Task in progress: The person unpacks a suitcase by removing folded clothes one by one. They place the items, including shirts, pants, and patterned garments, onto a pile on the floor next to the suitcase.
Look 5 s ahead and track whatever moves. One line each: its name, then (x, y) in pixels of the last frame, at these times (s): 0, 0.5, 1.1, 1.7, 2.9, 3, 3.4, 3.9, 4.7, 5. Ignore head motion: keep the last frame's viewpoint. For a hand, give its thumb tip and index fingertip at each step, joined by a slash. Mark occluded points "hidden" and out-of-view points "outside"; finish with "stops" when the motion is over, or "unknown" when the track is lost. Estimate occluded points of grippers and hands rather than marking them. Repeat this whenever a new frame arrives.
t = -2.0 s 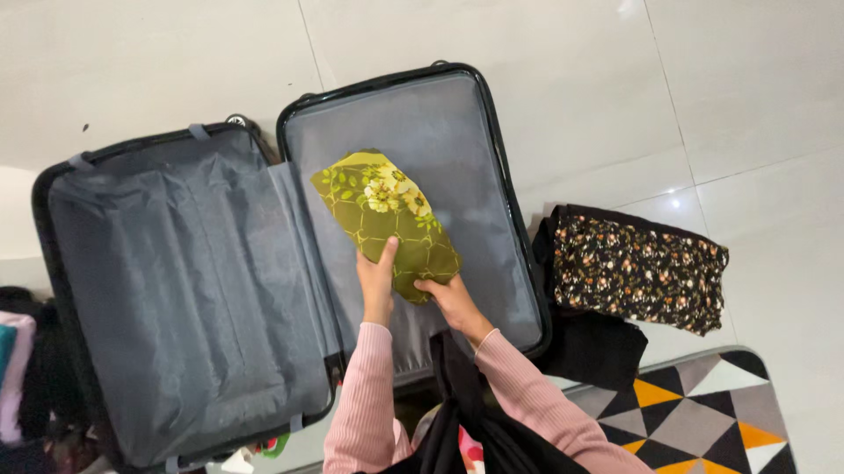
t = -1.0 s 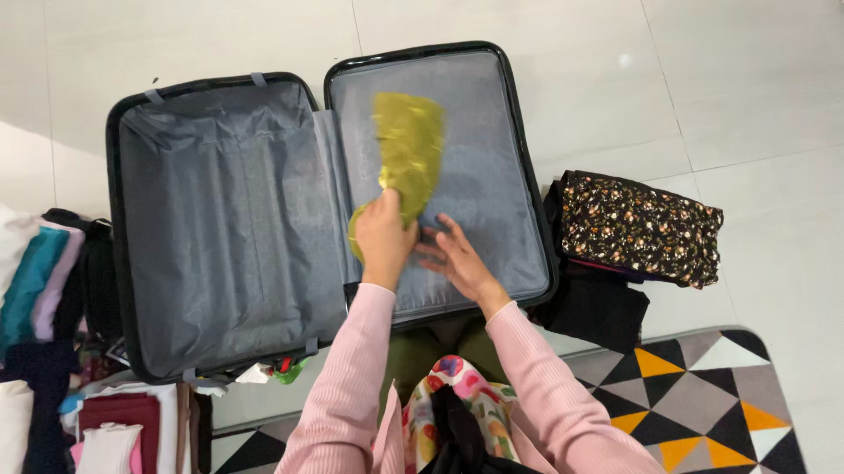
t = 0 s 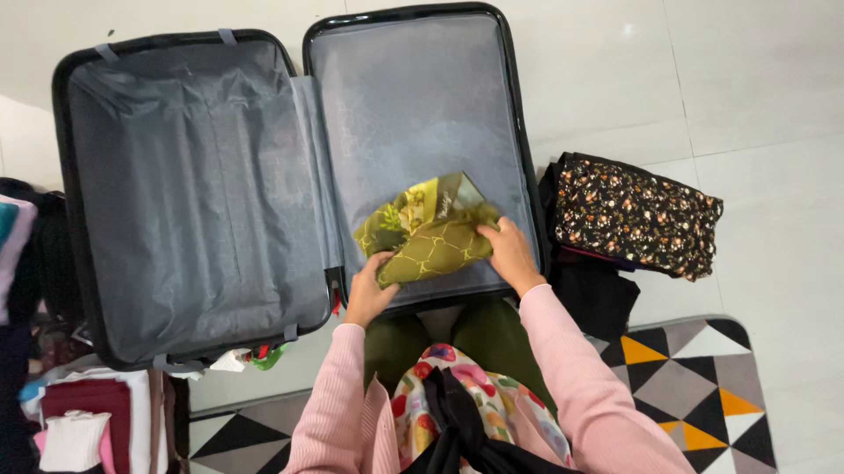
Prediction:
green floral cloth: (429, 234) (413, 232) (464, 254) (575, 298) (571, 289) (572, 290) (604, 290) stops
gray zippered suitcase divider: (422, 155) (422, 155) (422, 155) (422, 155) (422, 155) (422, 155) (422, 155) (422, 155) (421, 132) (418, 137)
left hand: (395, 282)/(389, 251) (374, 246)/(358, 241) (446, 263)/(433, 238) (571, 276)/(564, 262) (563, 298)/(581, 282) (555, 287)/(569, 273) (493, 259)/(497, 246) (521, 169)/(523, 161) (523, 166)/(530, 156) (519, 168)/(527, 166)
right hand: (493, 247)/(477, 224) (454, 217)/(484, 185) (522, 264)/(527, 248) (646, 313)/(667, 302) (574, 300)/(589, 279) (584, 292)/(598, 278) (532, 238)/(535, 230) (532, 187)/(534, 183) (522, 187)/(530, 179) (525, 184)/(530, 180)

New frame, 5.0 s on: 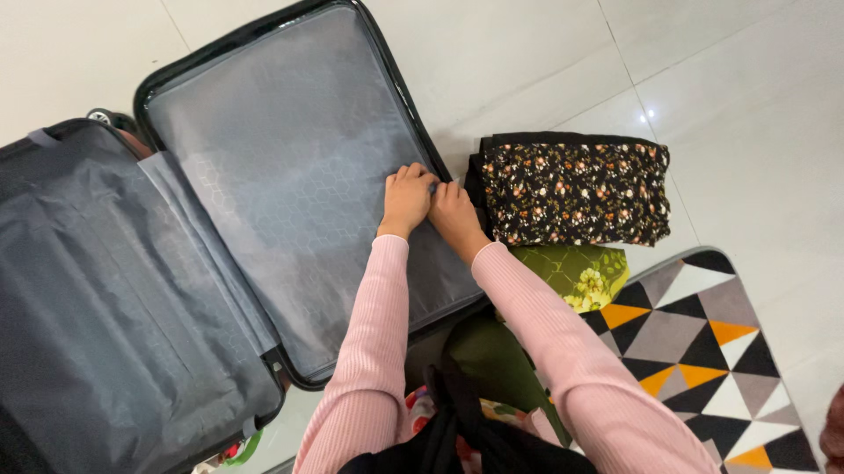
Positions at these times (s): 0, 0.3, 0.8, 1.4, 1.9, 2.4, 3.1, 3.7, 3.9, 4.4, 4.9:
gray zippered suitcase divider: (303, 191) (306, 193) (323, 199) (313, 197) (328, 212) (325, 234) (323, 226) (312, 232) (316, 229) (306, 224) (306, 224)
left hand: (428, 189)/(437, 183) (444, 217)/(450, 211) (466, 277)/(478, 260) (471, 269)/(471, 264) (464, 264)/(464, 261) (435, 314)/(420, 282) (313, 359)/(312, 347) (295, 369)/(284, 357) (298, 373)/(289, 359) (348, 322)/(342, 311) (418, 240)/(421, 226)
right hand: (441, 203)/(445, 197) (459, 231)/(460, 224) (491, 270)/(490, 267) (484, 286)/(488, 280) (459, 298)/(462, 294) (399, 332)/(404, 326) (347, 354)/(347, 349) (309, 362)/(308, 360) (313, 354)/(313, 356) (382, 283)/(384, 280) (427, 207)/(424, 198)

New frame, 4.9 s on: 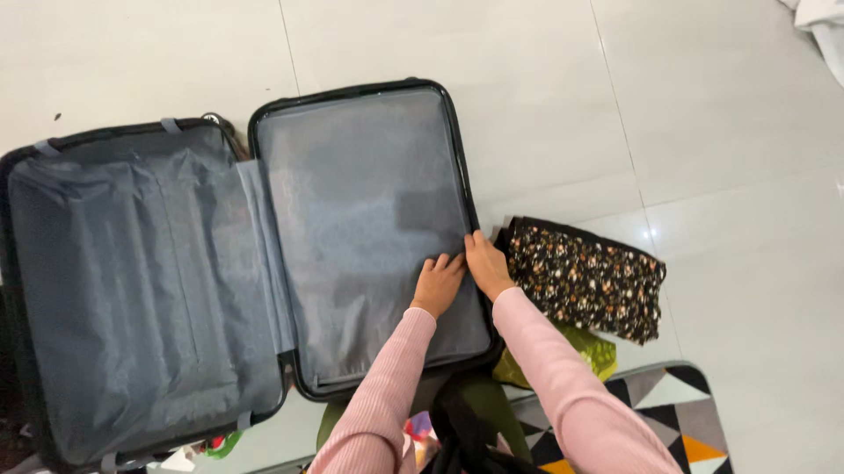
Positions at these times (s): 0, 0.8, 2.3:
gray zippered suitcase divider: (369, 234) (370, 216) (379, 193)
left hand: (455, 277)/(461, 265) (458, 273)/(466, 269) (454, 230)/(458, 232)
right hand: (471, 249)/(470, 240) (475, 250)/(474, 243) (479, 194)/(478, 190)

